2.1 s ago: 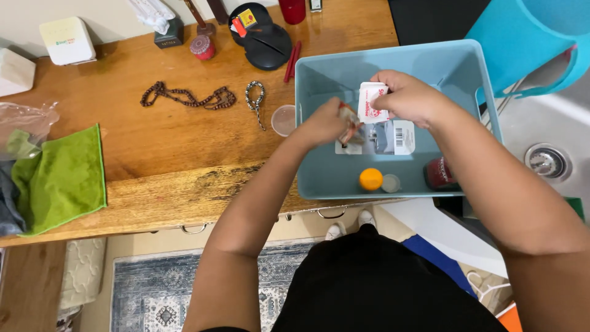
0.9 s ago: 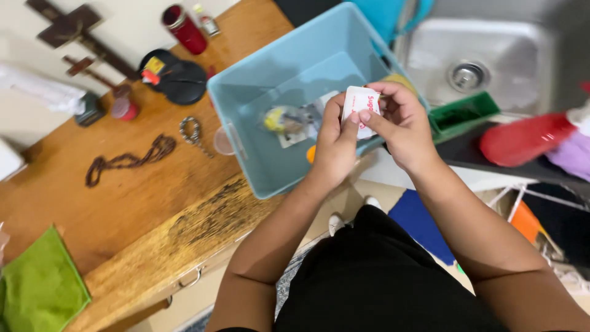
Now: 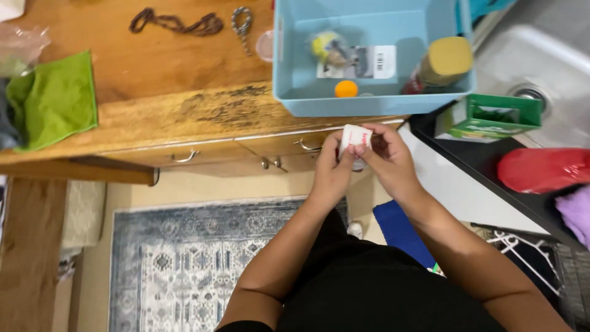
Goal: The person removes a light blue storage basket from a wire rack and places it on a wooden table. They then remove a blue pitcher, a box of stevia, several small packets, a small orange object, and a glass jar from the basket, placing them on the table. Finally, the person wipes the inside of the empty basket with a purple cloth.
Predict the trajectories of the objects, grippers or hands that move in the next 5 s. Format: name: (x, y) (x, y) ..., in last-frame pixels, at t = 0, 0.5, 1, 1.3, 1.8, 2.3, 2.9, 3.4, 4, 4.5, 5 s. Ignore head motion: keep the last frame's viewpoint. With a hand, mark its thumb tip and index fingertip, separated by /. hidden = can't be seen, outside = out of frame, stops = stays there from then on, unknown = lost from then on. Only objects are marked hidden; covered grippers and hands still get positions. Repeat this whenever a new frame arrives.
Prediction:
bunch of small white and red packets: (356, 141) (256, 123) (232, 94) (230, 94) (219, 99) stops
clear plastic bag with yellow item: (329, 49) (329, 49) (329, 49) (329, 49) (324, 52) (320, 55) (286, 9) (248, 70) (239, 64) stops
small translucent measuring cup: (366, 95) (366, 95) (366, 95) (366, 95) (366, 95) (366, 95) (366, 95) (366, 95) (366, 95) (363, 99) (374, 82)
left hand: (349, 145)/(351, 134) (242, 124)/(240, 113) (198, 88)/(198, 76) (195, 84)/(186, 65) (235, 33)/(235, 18) (290, 16)/(289, 8) outside (225, 60)/(219, 54) (261, 37)/(254, 8) (348, 100)/(347, 100) (347, 96)/(355, 93)
right hand: (351, 151)/(361, 126) (238, 141)/(243, 102) (225, 83)/(231, 74) (220, 82)/(223, 65) (244, 31)/(249, 9) (315, 64)/(316, 37) outside (275, 45)/(293, 25) (332, 55)/(344, 47) (364, 89)/(362, 85) (372, 98)/(368, 102)

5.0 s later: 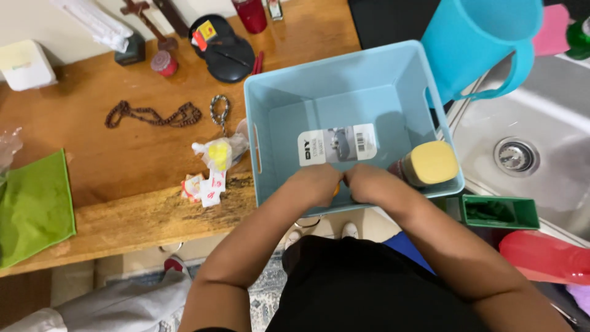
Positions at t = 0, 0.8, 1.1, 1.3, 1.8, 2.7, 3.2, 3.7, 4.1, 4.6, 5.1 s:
small bottle with orange cap: (336, 190) (344, 166) (346, 160) (330, 161) (300, 175) (209, 242) (203, 226) (210, 204) (209, 195) (212, 188) (201, 191)
small translucent measuring cup: (350, 179) (368, 161) (370, 145) (353, 146) (262, 235) (226, 245) (218, 214) (225, 174) (215, 178) (237, 186) (226, 187)
left hand: (326, 194)/(334, 188) (351, 182)/(349, 153) (362, 172)/(351, 136) (340, 177)/(340, 142) (305, 209)/(269, 169) (224, 243)/(206, 228) (213, 236)/(190, 221) (213, 217)/(198, 199) (207, 204)/(198, 189) (211, 198)/(195, 180) (216, 207)/(175, 191)
right hand: (352, 187)/(349, 187) (374, 172)/(373, 154) (374, 151)/(377, 134) (357, 148)/(353, 130) (266, 227)/(247, 219) (223, 245)/(206, 237) (218, 215)/(209, 203) (223, 175)/(223, 163) (213, 182)/(211, 171) (221, 178)/(221, 174) (223, 184)/(223, 177)

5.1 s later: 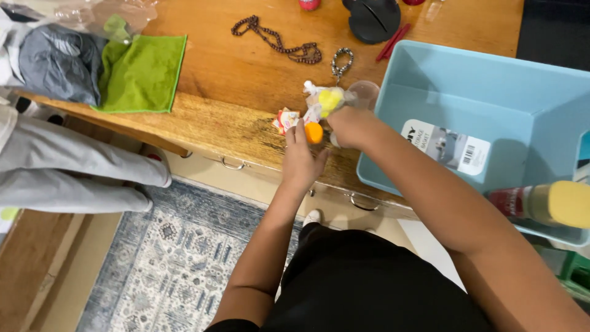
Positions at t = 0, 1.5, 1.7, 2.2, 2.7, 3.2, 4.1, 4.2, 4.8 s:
small bottle with orange cap: (313, 133) (345, 158) stops
small translucent measuring cup: (335, 140) (368, 158) stops
left hand: (328, 153)/(301, 120) outside outside outside outside outside outside outside outside
right hand: (339, 136)/(341, 129) outside outside outside outside outside outside outside outside

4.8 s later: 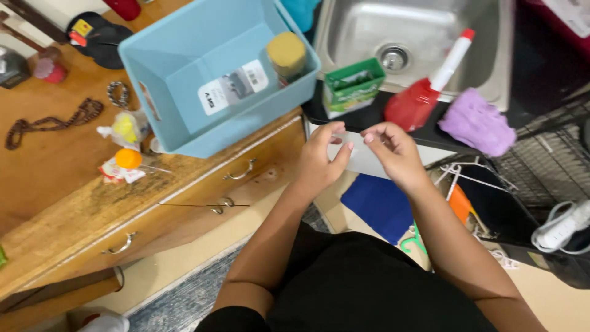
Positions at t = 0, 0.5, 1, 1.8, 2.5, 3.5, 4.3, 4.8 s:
glass coffee jar with gold lid: (287, 59) (284, 57) (274, 46) (224, 17) (218, 4) outside (189, 10) (162, 20)
left hand: (351, 145)/(343, 125) (257, 77)/(247, 47) (265, 84)/(251, 38) (213, 38)/(227, 15) (200, 27)/outside outside (160, 31)/outside (85, 53)/(78, 10)
right hand: (366, 137)/(365, 132) (266, 66)/(292, 25) (242, 33)/outside (213, 11)/outside outside outside (203, 44)/(198, 6) (173, 41)/outside

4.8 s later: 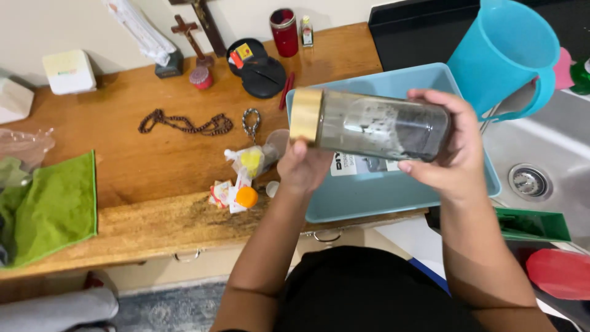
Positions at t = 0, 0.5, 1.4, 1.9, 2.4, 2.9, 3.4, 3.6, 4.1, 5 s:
glass coffee jar with gold lid: (372, 125) (372, 139) (379, 157) (393, 188) (406, 190) (437, 158) (438, 150) (393, 149) (364, 130) (410, 137)
left hand: (305, 148)/(315, 106) (332, 187)/(317, 121) (323, 184)/(337, 145) (336, 163)/(380, 160) (355, 169)/(387, 173) (380, 164)/(425, 215) (376, 152)/(412, 176) (349, 145)/(354, 143) (334, 142)/(340, 119) (429, 176)/(433, 105)
right hand: (396, 168)/(428, 98) (413, 178)/(444, 110) (404, 214)/(452, 134) (351, 233)/(427, 165) (351, 226)/(436, 156) (406, 172)/(495, 105) (441, 166)/(500, 110) (411, 183)/(448, 118) (371, 190)/(413, 131) (429, 207)/(476, 121)

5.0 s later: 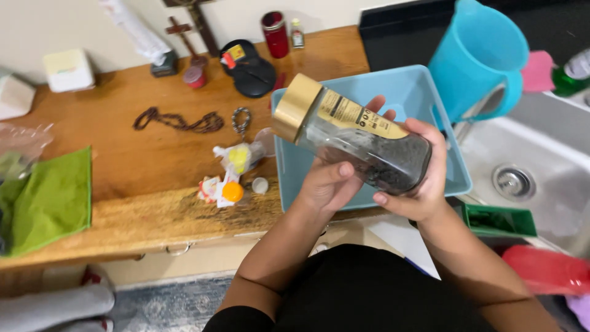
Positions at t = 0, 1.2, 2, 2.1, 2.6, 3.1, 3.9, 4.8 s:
glass coffee jar with gold lid: (352, 135) (297, 132) (177, 132) (177, 134) (183, 135) (194, 135) stops
light blue storage basket: (371, 140) (371, 140) (371, 140) (371, 140) (371, 140) (371, 140) (359, 137) (353, 123)
left hand: (355, 169)/(366, 105) (317, 157)/(305, 126) (201, 142)/(170, 129) (201, 141)/(171, 128) (207, 143)/(174, 136) (292, 123)/(272, 94) (277, 118)/(279, 109) (276, 139)/(269, 135)
right hand: (372, 201)/(414, 121) (349, 123)/(347, 161) (173, 146)/(194, 126) (171, 146)/(193, 126) (187, 119)/(202, 104) (329, 91)/(326, 87) (427, 124)/(449, 113) (430, 129)/(448, 125)

